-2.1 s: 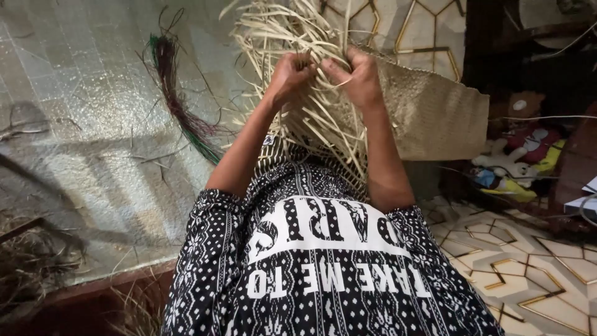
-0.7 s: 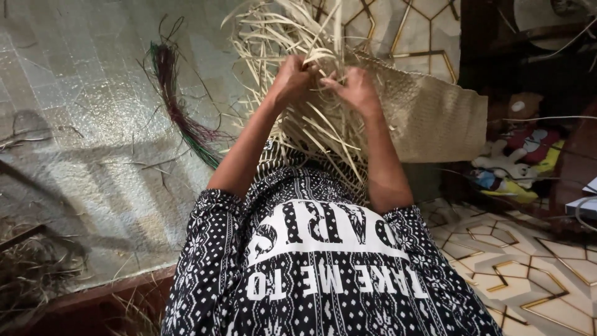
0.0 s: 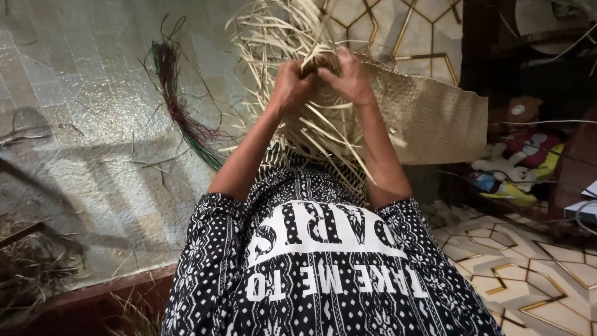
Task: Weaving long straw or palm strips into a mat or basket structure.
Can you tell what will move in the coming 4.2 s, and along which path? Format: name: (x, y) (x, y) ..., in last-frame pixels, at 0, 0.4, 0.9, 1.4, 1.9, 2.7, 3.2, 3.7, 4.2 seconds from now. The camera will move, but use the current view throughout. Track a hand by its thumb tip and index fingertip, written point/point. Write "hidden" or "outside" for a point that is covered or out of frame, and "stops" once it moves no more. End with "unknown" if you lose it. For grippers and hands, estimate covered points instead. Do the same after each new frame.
left hand: (317, 74)/(320, 84) (323, 69)/(313, 82) (315, 69)/(322, 77) (288, 43)/(296, 40) (292, 105)/(288, 103) (302, 77)/(296, 77) (291, 62)/(292, 79) (311, 84)/(311, 83) (319, 73)/(307, 78)
right hand: (317, 70)/(335, 47) (319, 68)/(327, 47) (325, 94)/(322, 75) (326, 117)/(329, 93) (329, 125)/(334, 102) (311, 121)/(325, 107) (333, 77)/(331, 74) (325, 72)/(318, 57) (316, 69)/(325, 72)

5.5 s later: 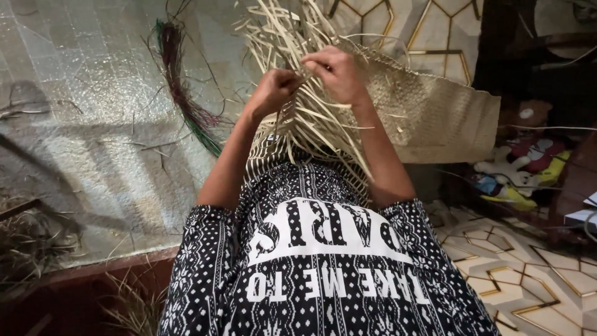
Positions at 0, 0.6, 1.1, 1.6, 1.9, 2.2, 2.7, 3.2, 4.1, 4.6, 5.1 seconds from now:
left hand: (300, 84)/(297, 96) (296, 92)/(303, 95) (305, 93)/(302, 103) (303, 85)/(305, 99) (307, 86)/(310, 94) (308, 88)/(310, 94) (313, 87)/(314, 93) (319, 84)/(320, 92) (318, 74)/(319, 86) (326, 87)/(326, 93) (326, 68)/(324, 86)
right hand: (309, 65)/(303, 62) (312, 112)/(308, 113) (305, 73)/(307, 75) (317, 97)/(312, 95) (314, 77)/(313, 75) (314, 52)/(310, 59) (321, 90)/(319, 88) (308, 58)/(309, 58) (326, 77)/(326, 74) (323, 51)/(320, 57) (341, 89)/(328, 86)

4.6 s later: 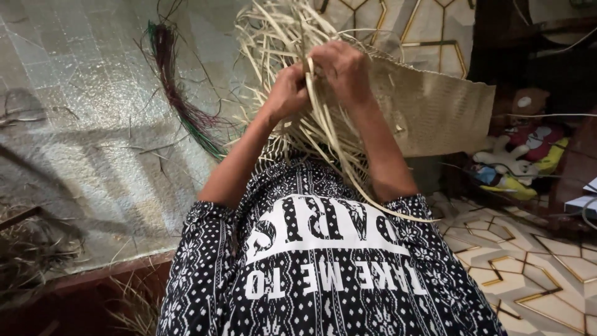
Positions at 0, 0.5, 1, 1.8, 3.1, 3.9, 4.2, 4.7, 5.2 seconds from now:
left hand: (321, 84)/(321, 89) (320, 64)/(319, 82) (315, 81)/(330, 76) (331, 56)/(332, 68) (330, 64)/(335, 67) (305, 50)/(310, 52) outside/(250, 2) (301, 41)/(304, 65) (298, 73)/(299, 80)
right hand: (317, 47)/(314, 54) (336, 85)/(323, 82) (322, 47)/(321, 46) (334, 62)/(337, 59) (331, 57)/(331, 50) (352, 114)/(331, 139) (364, 147)/(353, 176) (376, 63)/(370, 57) (312, 56)/(306, 56)

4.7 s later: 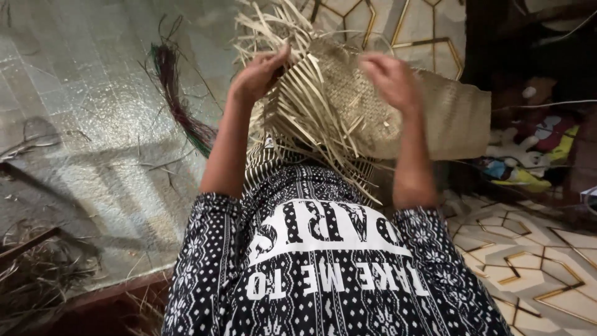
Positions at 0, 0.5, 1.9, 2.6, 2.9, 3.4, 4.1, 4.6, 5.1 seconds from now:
partly woven straw mat with loose strips: (364, 97) (356, 100) (367, 95) (353, 102) (354, 103) (354, 103) (347, 104) (352, 105) (353, 101)
left hand: (289, 50)/(294, 73) (290, 81)/(292, 87) (281, 27)/(280, 27) (281, 120)/(283, 128) (286, 59)/(280, 83) (277, 88)/(278, 96) (281, 92)/(281, 104) (285, 93)/(288, 104) (283, 87)/(288, 98)
right hand: (364, 65)/(358, 60) (303, 64)/(298, 64) (274, 78)/(273, 79) (321, 43)/(317, 40) (317, 50)/(314, 46) (278, 64)/(277, 64) (290, 103)/(283, 110) (253, 36)/(253, 42) (291, 94)/(289, 95)

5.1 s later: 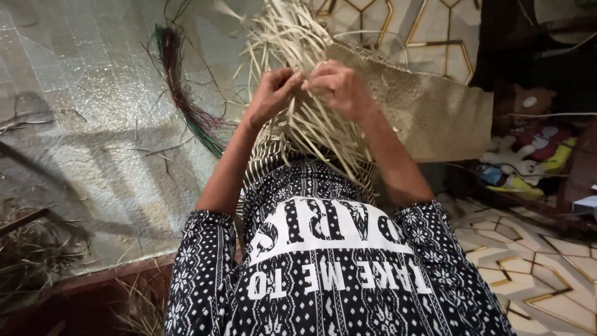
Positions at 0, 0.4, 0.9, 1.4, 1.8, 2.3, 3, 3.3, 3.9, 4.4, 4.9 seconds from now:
left hand: (301, 77)/(305, 89) (311, 81)/(318, 83) (303, 72)/(305, 81) (307, 76)/(312, 69) (305, 76)/(308, 76) (306, 78)/(310, 75) (311, 69)/(310, 79) (313, 70)/(316, 77) (319, 56)/(322, 71) (317, 59)/(319, 71) (316, 65)/(322, 68)
right hand: (308, 85)/(306, 86) (301, 59)/(298, 56) (312, 80)/(305, 71) (302, 62)/(303, 46) (313, 71)/(320, 71) (314, 64)/(313, 63) (306, 50)/(310, 48) (328, 77)/(318, 77) (322, 51)/(316, 39) (327, 77)/(326, 68) (327, 71)/(326, 62)

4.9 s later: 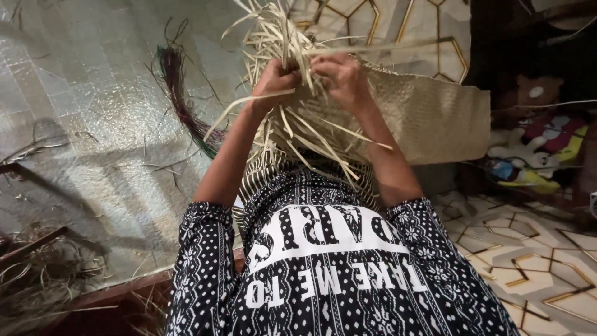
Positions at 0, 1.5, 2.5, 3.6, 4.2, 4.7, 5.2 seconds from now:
left hand: (303, 74)/(309, 77) (304, 67)/(309, 71) (248, 13)/(253, 20) (306, 71)/(308, 71) (313, 64)/(309, 67) (241, 30)/(243, 38) (342, 93)/(339, 105)
right hand: (314, 79)/(312, 70) (312, 84)/(309, 69) (378, 186)/(353, 184) (316, 63)/(304, 54) (306, 50)/(320, 60) (360, 59)/(353, 57) (340, 61)/(340, 60)

